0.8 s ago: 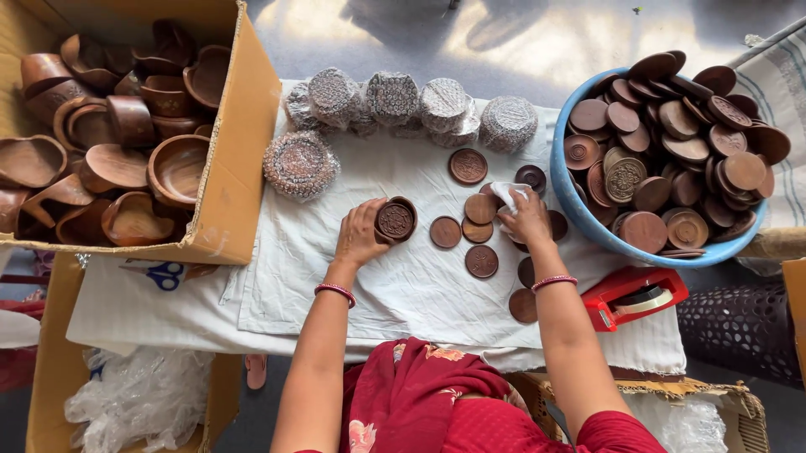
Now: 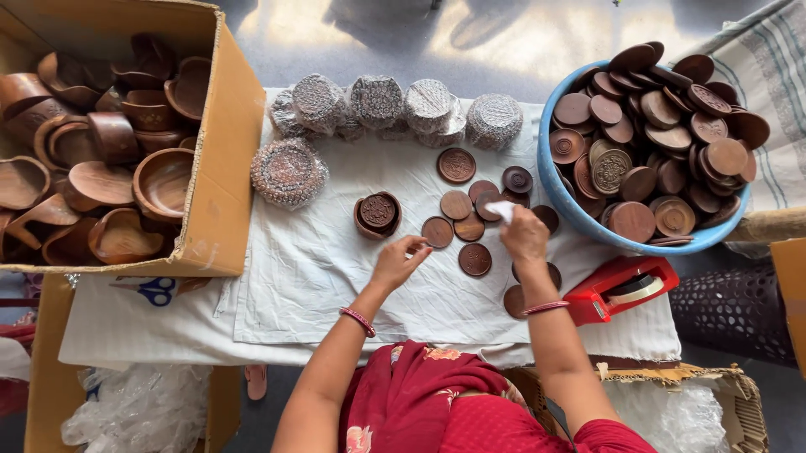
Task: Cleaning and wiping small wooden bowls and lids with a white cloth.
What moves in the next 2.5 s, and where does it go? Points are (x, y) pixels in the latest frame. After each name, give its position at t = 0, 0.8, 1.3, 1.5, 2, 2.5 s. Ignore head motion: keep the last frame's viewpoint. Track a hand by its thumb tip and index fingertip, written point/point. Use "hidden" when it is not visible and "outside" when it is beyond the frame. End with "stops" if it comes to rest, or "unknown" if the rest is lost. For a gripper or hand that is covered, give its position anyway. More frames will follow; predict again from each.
white cloth: (501, 210) (407, 255) (407, 258) (418, 240) hidden hidden
round brown wooden lid: (437, 232) (404, 241) (408, 242) hidden hidden hidden
left hand: (428, 250)/(422, 239) (377, 232)/(411, 232) (390, 235)/(409, 235) (399, 234)/(422, 239) (401, 283)/(396, 273) (366, 222)/(403, 211)
right hand: (509, 221)/(513, 214) (411, 279)/(403, 257) (411, 278)/(405, 262) (412, 258)/(413, 233) (419, 251)/(409, 237) (393, 261)/(388, 236)

